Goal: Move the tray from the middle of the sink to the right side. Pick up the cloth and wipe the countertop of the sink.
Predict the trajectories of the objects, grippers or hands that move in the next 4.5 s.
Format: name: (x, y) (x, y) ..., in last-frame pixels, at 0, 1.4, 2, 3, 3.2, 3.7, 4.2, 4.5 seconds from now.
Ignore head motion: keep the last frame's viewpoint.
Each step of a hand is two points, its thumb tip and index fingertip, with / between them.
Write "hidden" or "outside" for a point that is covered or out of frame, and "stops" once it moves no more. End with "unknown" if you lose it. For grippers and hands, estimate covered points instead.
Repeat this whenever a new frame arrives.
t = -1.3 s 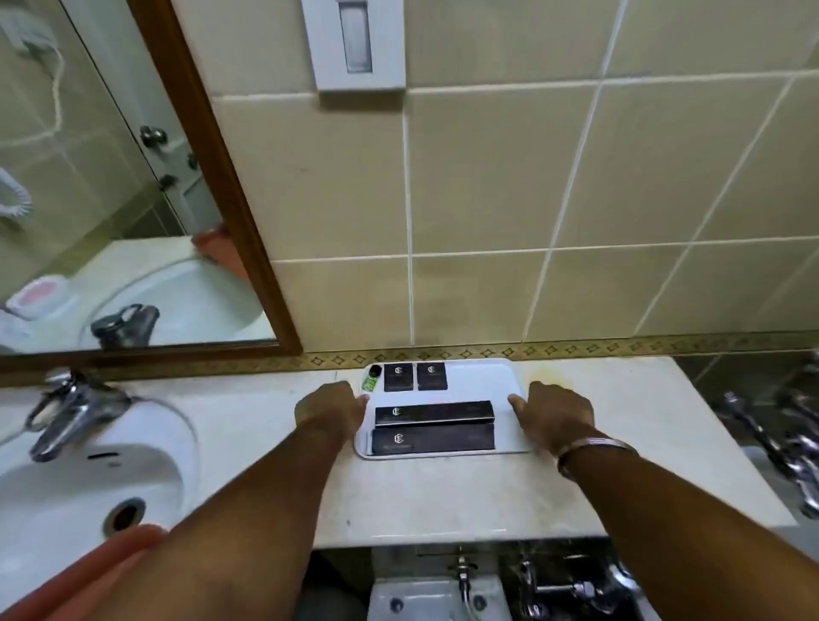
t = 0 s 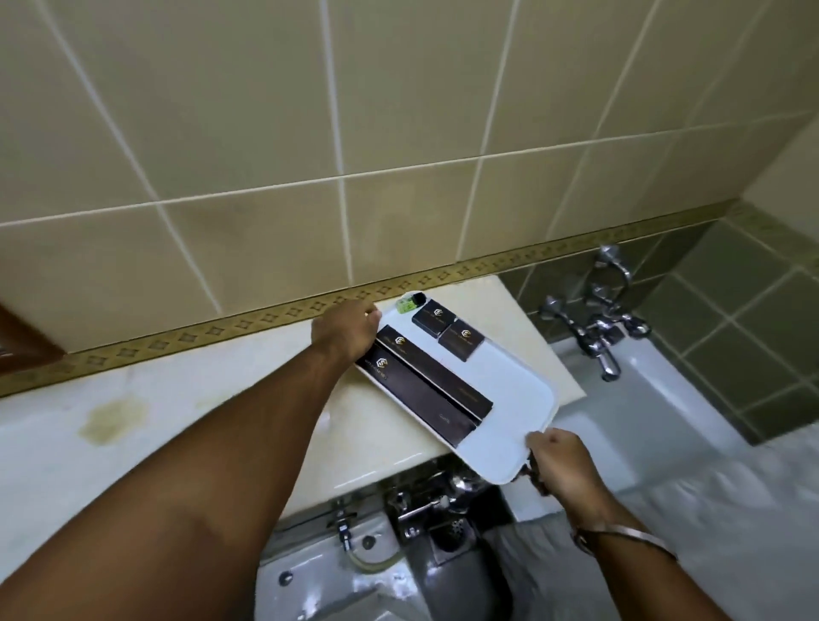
white tray with toiletries: (458, 384) (480, 344) stops
yellow folded cloth: hidden outside outside (119, 592) (307, 422) (328, 417) (237, 456) (271, 372)
left hand: (377, 310)/(376, 316) outside outside (59, 602)/(56, 581) (148, 429)/(138, 413) (131, 471)/(53, 452) stops
right hand: (532, 442)/(536, 458) (163, 591)/(155, 558) outside (203, 528)/(211, 516) (345, 434)/(355, 436) (302, 430)/(312, 380) (223, 489)/(204, 456) (251, 380)/(248, 346)

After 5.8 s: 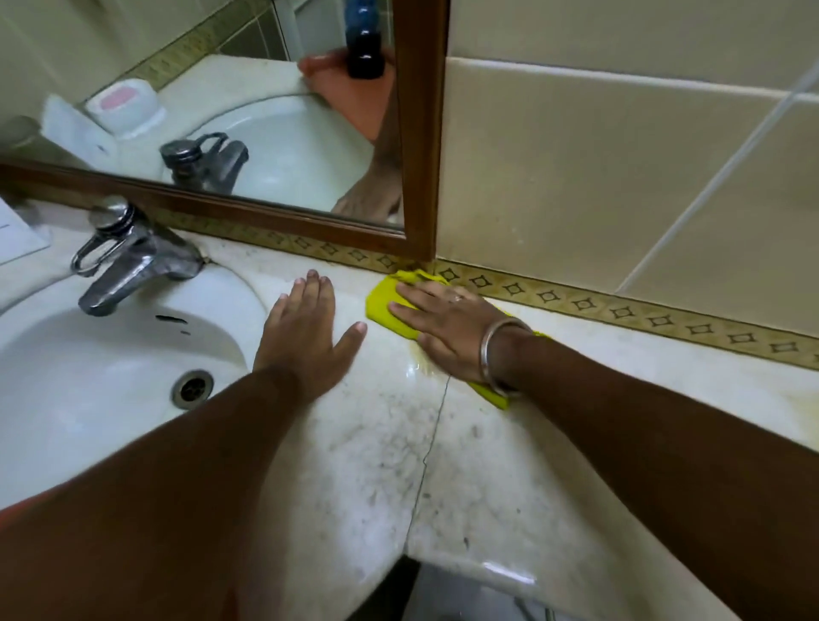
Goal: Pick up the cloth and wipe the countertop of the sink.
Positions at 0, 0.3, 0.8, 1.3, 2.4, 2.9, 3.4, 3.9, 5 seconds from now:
yellow folded cloth: (442, 330) (559, 489) (563, 456) (604, 428) (551, 383) outside outside (801, 441) (689, 467)
left hand: (357, 322)/(321, 278) (356, 321)/(322, 277) (354, 323)/(323, 279) (354, 320)/(321, 277) (354, 320)/(322, 280) (415, 335)/(366, 297) (577, 390)/(540, 325) (583, 393)/(543, 326) (584, 395)/(549, 325)
right hand: (420, 328)/(394, 292) (503, 391)/(468, 366) (526, 460)/(498, 409) (571, 453)/(526, 404) (512, 369)/(515, 323) outside (789, 410)/outside (776, 399)/outside (644, 461)/(632, 394)

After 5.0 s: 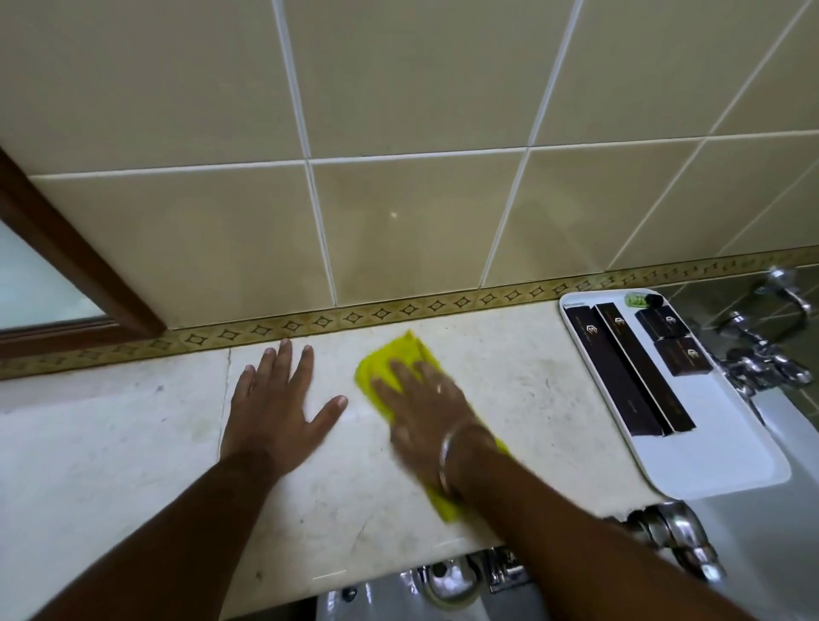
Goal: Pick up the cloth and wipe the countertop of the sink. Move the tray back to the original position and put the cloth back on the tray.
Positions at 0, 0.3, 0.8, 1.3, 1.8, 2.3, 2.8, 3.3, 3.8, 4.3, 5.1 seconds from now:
white tray with toiletries: (671, 389) (671, 389) (671, 389) (671, 389) (671, 389) (671, 389) (671, 389) (686, 397) (665, 391) (595, 407) (363, 389)
yellow folded cloth: (422, 412) (554, 392) (530, 393) (550, 396) (426, 420) (249, 405) (110, 444) (121, 443) stops
left hand: (338, 393)/(305, 346) (340, 391)/(306, 344) (340, 391)/(307, 344) (338, 391)/(305, 347) (321, 384)/(311, 349) (180, 495)/(188, 441) (213, 475)/(175, 398) (580, 316)/(548, 309) (568, 302)/(546, 317) (455, 366)/(456, 396) (250, 487)/(265, 490)
right hand: (396, 423)/(378, 375) (521, 375)/(527, 332) (503, 377)/(496, 336) (512, 392)/(505, 351) (488, 478)/(460, 455) (291, 415)/(273, 380) (309, 467)/(307, 392) (692, 472)/(676, 524) (690, 479)/(680, 505) (698, 468)/(712, 516) (460, 364)/(474, 373)

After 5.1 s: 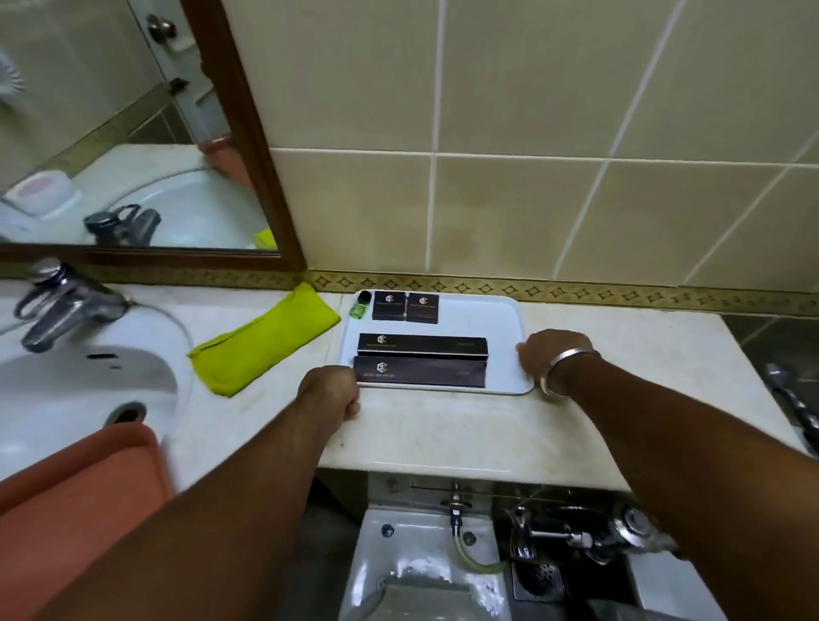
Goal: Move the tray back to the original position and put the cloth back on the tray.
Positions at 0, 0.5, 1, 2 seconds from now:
white tray with toiletries: (436, 342) (422, 352) stops
yellow folded cloth: (264, 339) (278, 339) (288, 339) (62, 594)
left hand: (345, 387)/(355, 389) (201, 346)/(187, 350) (210, 359)/(196, 356) outside
right hand: (521, 340)/(532, 354) (338, 295)/(355, 299) (331, 319)/(346, 319) (84, 576)/(118, 555)

